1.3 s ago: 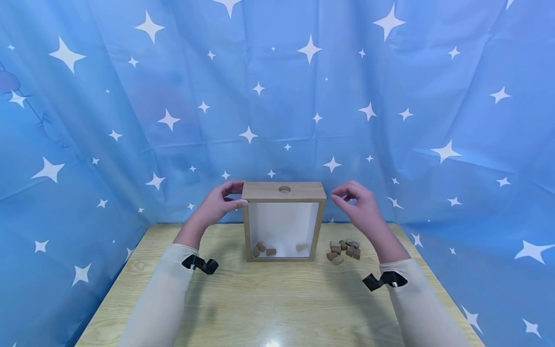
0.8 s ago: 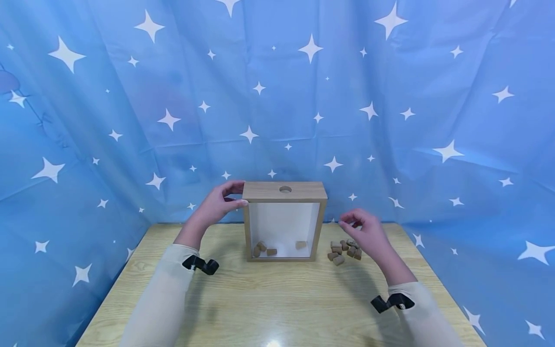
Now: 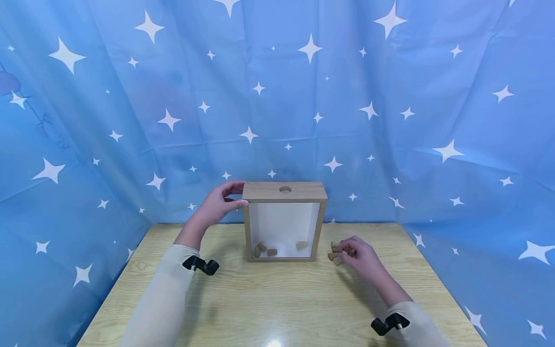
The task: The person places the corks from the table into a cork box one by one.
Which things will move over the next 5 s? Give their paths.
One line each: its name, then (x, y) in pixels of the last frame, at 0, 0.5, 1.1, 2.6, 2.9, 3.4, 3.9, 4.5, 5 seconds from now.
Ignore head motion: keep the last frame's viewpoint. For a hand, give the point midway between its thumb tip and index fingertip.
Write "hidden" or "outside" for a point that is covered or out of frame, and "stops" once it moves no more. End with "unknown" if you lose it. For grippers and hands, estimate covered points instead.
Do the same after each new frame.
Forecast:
pale cork: (338, 260) (338, 260) (337, 260) (337, 252) (336, 244) (336, 226) (338, 211) (332, 201) (320, 191)
right hand: (346, 253) (345, 259) (344, 262) (344, 255) (343, 247) (343, 227) (346, 214) (341, 202) (330, 192)

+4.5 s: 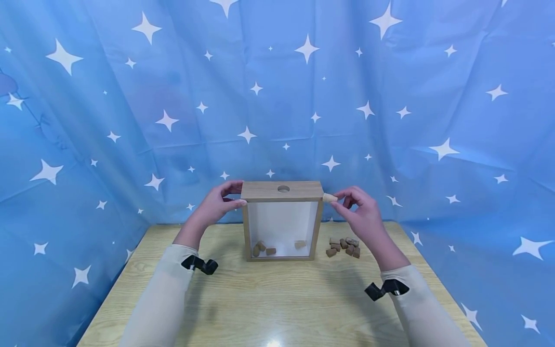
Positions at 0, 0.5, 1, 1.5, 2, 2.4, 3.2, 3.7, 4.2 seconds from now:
pale cork: (330, 199) (317, 189) (301, 186) (291, 186) (284, 188) (293, 248) stops
right hand: (339, 201) (328, 191) (310, 185) (301, 183) (294, 185) (295, 185) (330, 194) (347, 217) (342, 237)

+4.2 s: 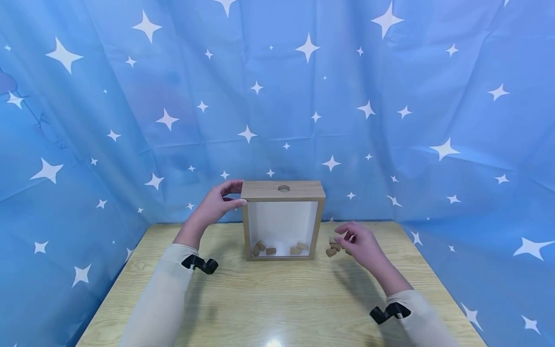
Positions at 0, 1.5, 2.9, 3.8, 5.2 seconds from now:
brown cork: (331, 252) (332, 252) (330, 247) (332, 228) (321, 202)
right hand: (342, 237) (338, 256) (333, 248) (338, 230) (333, 204)

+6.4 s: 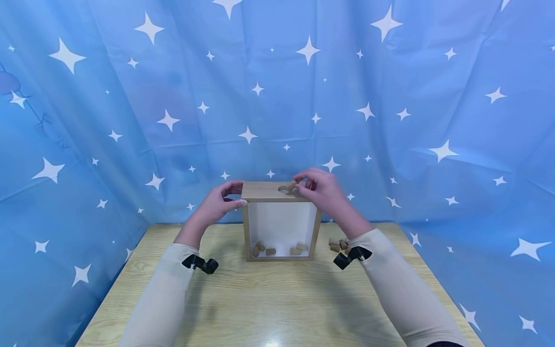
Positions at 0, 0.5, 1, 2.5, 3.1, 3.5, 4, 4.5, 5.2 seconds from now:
brown cork: (291, 186) (286, 189) (290, 240) stops
brown cork: (355, 253) (355, 253) (355, 253) (355, 253) (355, 253) (356, 252) (358, 252) (359, 249) (351, 238)
right hand: (301, 184) (295, 186) (299, 187) (363, 243) (362, 251) (361, 253) (362, 254) (363, 249) (357, 240)

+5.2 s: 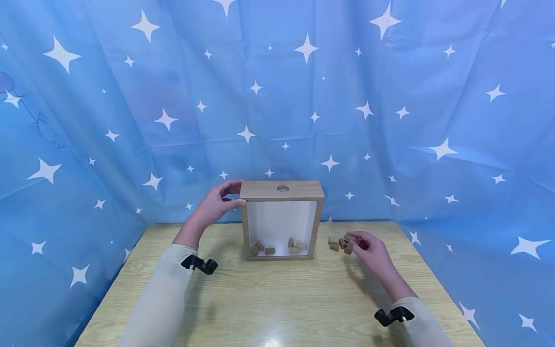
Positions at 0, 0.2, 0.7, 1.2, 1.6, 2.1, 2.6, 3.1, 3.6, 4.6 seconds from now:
brown cork: (350, 237) (347, 235) (341, 227) (338, 217) (335, 207) (327, 195) (310, 186) (294, 183) (285, 186) (303, 247)
right hand: (357, 239) (354, 236) (351, 231) (349, 219) (347, 209) (337, 197) (320, 187) (303, 182) (294, 185) (320, 186)

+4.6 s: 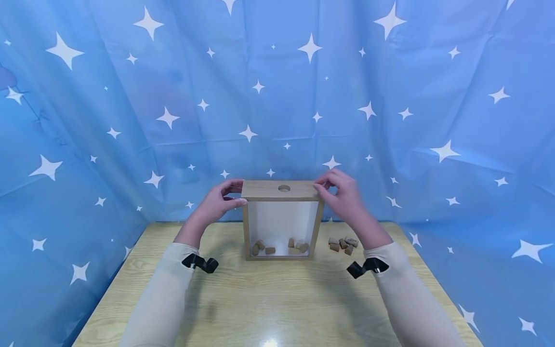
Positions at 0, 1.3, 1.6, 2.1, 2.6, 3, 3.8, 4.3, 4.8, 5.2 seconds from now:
brown cork: (349, 250) (349, 250) (349, 250) (350, 249) (350, 249) (351, 250) (351, 245) (349, 231) (345, 205) (332, 189)
right hand: (322, 186) (359, 234) (357, 243) (355, 249) (355, 249) (356, 251) (355, 247) (355, 233) (354, 207) (341, 192)

